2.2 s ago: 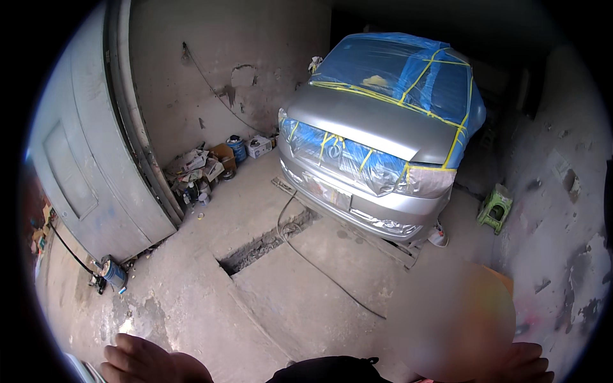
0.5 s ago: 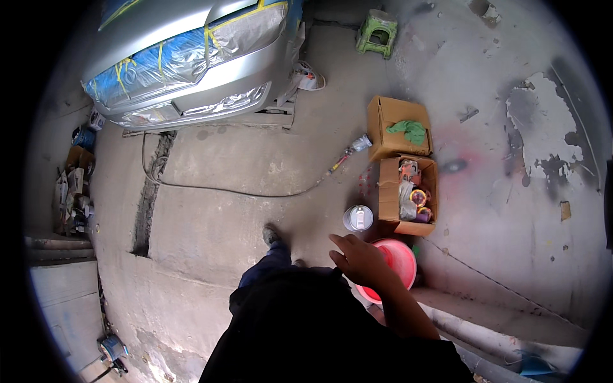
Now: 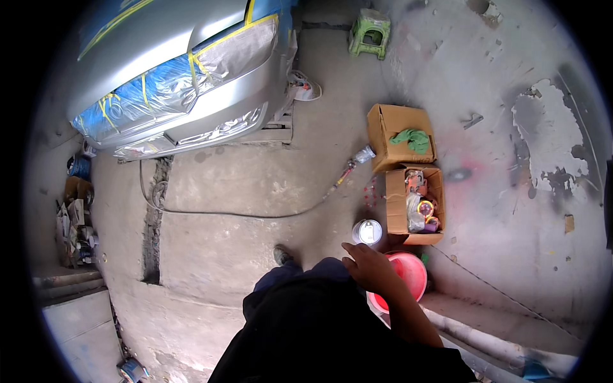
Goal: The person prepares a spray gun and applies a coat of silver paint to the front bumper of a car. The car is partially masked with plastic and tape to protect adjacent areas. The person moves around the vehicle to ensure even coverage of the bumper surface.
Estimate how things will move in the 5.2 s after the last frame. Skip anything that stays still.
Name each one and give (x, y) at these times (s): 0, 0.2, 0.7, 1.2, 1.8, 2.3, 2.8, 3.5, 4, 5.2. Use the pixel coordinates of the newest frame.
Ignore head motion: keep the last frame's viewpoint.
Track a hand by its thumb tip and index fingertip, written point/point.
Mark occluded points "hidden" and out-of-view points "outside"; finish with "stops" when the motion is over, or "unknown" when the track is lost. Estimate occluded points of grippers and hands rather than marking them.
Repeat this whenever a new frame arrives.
spray gun with paint cup: (359, 157) (359, 157) (359, 157) (359, 157) (357, 160) (359, 155) (386, 128) (526, 119) (564, 93) (297, 371)
long gray air hose: (235, 214) (235, 214) (235, 214) (235, 214) (235, 214) (240, 216) (218, 230) (248, 243) (240, 281) (200, 307)
right hand: (346, 261)/(347, 244) (351, 249)/(352, 235) (371, 199)/(365, 202) (366, 193)/(365, 196) (347, 176)/(349, 177) (346, 173)/(348, 172) (367, 162)/(364, 164) (499, 147)/(496, 133) (550, 119)/(547, 107) (322, 380)/(320, 376)

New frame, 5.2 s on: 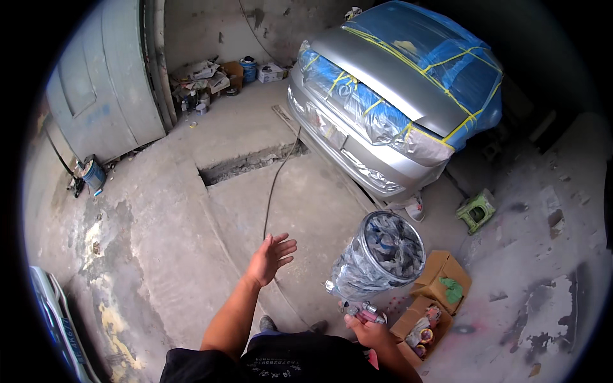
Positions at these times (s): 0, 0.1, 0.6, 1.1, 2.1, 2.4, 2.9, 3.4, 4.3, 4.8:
spray gun with paint cup: (362, 281) (360, 280) (365, 276) (378, 272) (375, 292) (377, 297) (379, 298) (383, 302) (404, 244) (396, 237)
long gray air hose: (266, 218) (267, 215) (273, 206) (277, 212) (278, 232) (281, 217) (284, 225) (284, 224) (287, 238) (290, 235)
left hand: (270, 235)/(289, 237) (263, 234)/(283, 236) (258, 228)/(279, 231) (278, 240)/(292, 242) (267, 255)/(274, 255) (248, 248)/(297, 239) (265, 259)/(307, 248) (294, 274)/(305, 251) (346, 283)/(347, 268) (357, 284)/(353, 275)
right hand: (349, 317)/(347, 314) (346, 318)/(343, 312) (353, 316)/(347, 308) (358, 311)/(356, 304) (357, 325)/(357, 320) (358, 328)/(357, 326) (360, 330)/(361, 327) (361, 330)/(361, 329) (376, 300)/(377, 299) (370, 293)/(368, 291)

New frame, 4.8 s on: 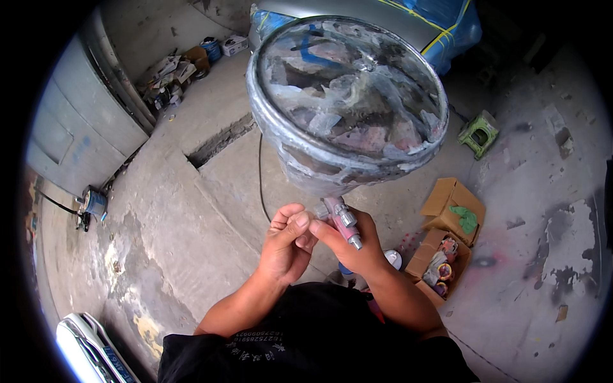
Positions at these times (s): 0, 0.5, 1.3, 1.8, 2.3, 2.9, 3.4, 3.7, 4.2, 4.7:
spray gun with paint cup: (337, 153) (327, 153) (344, 157) (353, 163) (347, 167) (346, 169) (337, 173) (324, 175) (322, 180) (324, 184)
long gray air hose: (261, 187) (261, 187) (260, 188) (260, 192) (262, 195) (266, 196) (274, 219) hidden hidden hidden
left hand: (302, 218)/(297, 208) (300, 217)/(294, 207) (303, 219)/(302, 209) (300, 219)/(298, 211) (304, 223)/(299, 215) (307, 223)/(303, 216) (312, 228)/(306, 219) (313, 227)/(308, 220) (314, 227)/(310, 221) (308, 228)/(308, 213)
right hand: (318, 227)/(318, 225) (316, 223)/(317, 222) (321, 226)/(321, 224) (321, 229)/(324, 227) (320, 231)/(323, 230) (326, 231)/(328, 228) (324, 234)/(328, 230) (326, 237)/(329, 231) stops

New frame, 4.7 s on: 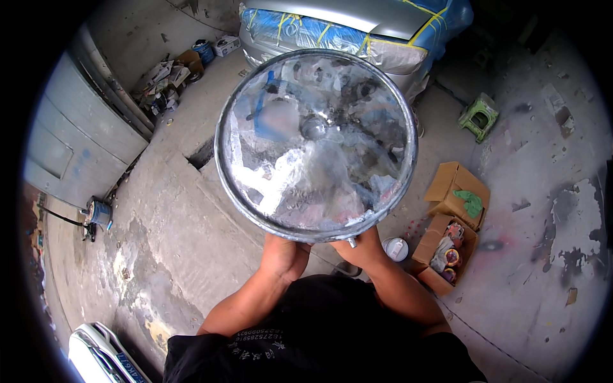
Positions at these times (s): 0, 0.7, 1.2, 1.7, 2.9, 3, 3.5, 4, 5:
spray gun with paint cup: (318, 170) (275, 194) (307, 175) (358, 162) (359, 161) (358, 163) (370, 165) (379, 190) (413, 181)
long gray air hose: hidden hidden hidden (268, 175) (266, 176) (267, 175) (273, 163) (296, 165) (267, 168)
left hand: (305, 216)/(305, 201) (305, 216)/(304, 212) (309, 217)/(307, 212) (306, 213)/(306, 203) (326, 219)/(323, 212) (325, 218)/(321, 212) (307, 220)/(304, 227) (317, 240)/(316, 243) (298, 230)/(297, 234)
right hand: (325, 226)/(330, 219) (322, 229)/(331, 217) (328, 227)/(332, 221) (334, 221)/(335, 218) (337, 223)/(334, 218) (338, 223)/(335, 219) (346, 217)/(346, 213) (373, 224)/(375, 221) (390, 209)/(391, 213)

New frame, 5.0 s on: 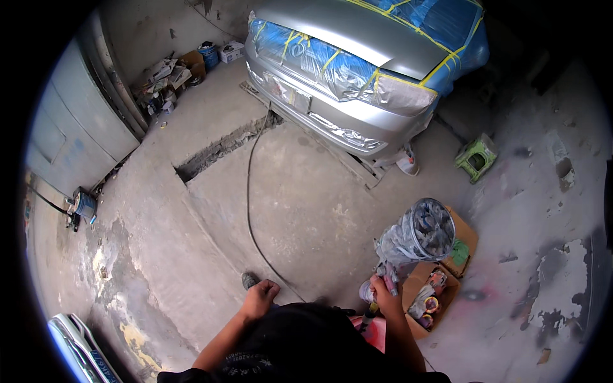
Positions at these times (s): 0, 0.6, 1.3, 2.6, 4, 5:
spray gun with paint cup: (402, 251) (324, 185) (248, 100) (173, 64) (194, 39) (203, 28)
long gray air hose: (249, 220) (198, 186) (168, 143) (153, 91) hidden (211, 28)
left hand: (277, 288)/(276, 289) (200, 241)/(202, 245) (170, 183)/(171, 181) (127, 110)/(127, 111) (180, 28)/(187, 32) (230, 15)/(232, 20)
right hand: (374, 278)/(374, 281) (298, 226)/(299, 228) (237, 127)/(241, 119) (166, 78)/(166, 81) (182, 47)/(183, 46) (198, 31)/(199, 32)

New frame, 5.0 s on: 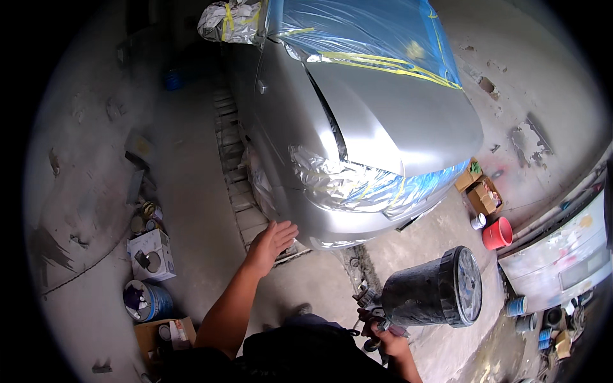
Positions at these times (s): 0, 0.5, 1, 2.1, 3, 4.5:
spray gun with paint cup: (404, 302) (431, 281) (376, 278) (381, 291) (396, 297) (587, 226)
long gray air hose: (362, 287) (369, 270) (335, 234) (325, 229) (333, 241) (346, 315)
left hand: (272, 223)/(290, 226) (297, 202)/(299, 207) (267, 184)/(267, 185) (298, 107)/(282, 105) (335, 203)/(343, 179) (279, 308)/(275, 304)
right hand: (371, 326)/(367, 325) (395, 295)/(384, 299) (333, 281)/(334, 279) (320, 292)/(325, 293) (343, 297)/(346, 293) (575, 238)/(565, 222)

